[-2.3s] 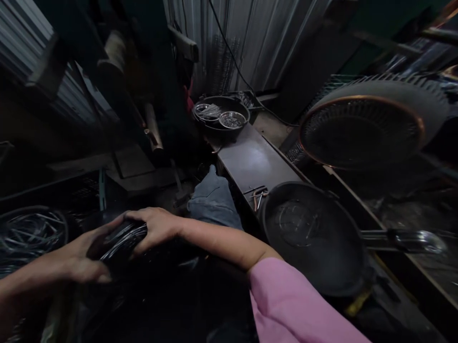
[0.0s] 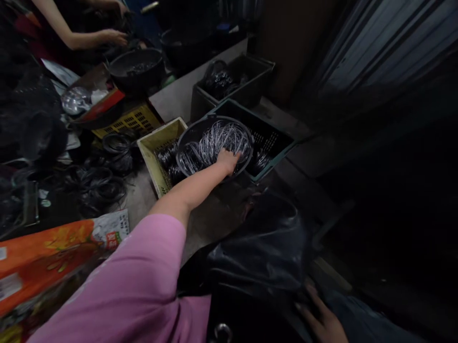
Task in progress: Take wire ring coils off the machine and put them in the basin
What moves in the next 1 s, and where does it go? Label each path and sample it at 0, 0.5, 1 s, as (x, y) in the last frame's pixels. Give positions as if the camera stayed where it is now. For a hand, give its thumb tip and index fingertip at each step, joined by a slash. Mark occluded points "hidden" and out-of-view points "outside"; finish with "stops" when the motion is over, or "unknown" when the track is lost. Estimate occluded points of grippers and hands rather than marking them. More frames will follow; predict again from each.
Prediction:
left hand: (231, 173)/(238, 153) (240, 171)/(245, 166) (222, 196)/(227, 184)

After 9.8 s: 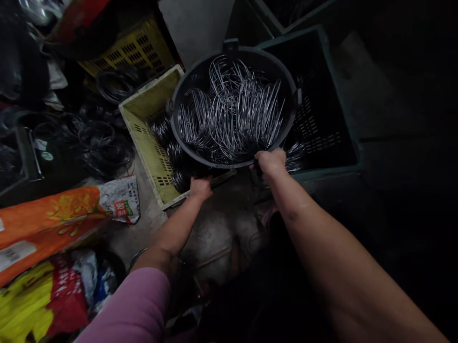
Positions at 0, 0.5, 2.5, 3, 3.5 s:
round dark basin: (236, 120) (238, 126) (240, 139) stops
yellow plastic crate: (168, 143) (160, 142) (160, 148) stops
left hand: (209, 189)/(211, 180) (196, 197)/(197, 188) (217, 251)/(219, 238) (261, 229)/(265, 210) (277, 215)/(281, 201)

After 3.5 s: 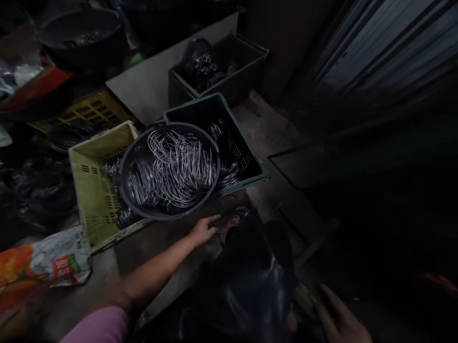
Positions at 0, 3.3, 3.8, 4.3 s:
coil of silver wire rings: hidden (277, 172) outside outside
right hand: (316, 302)/(315, 288) (272, 189)/(277, 177) outside outside

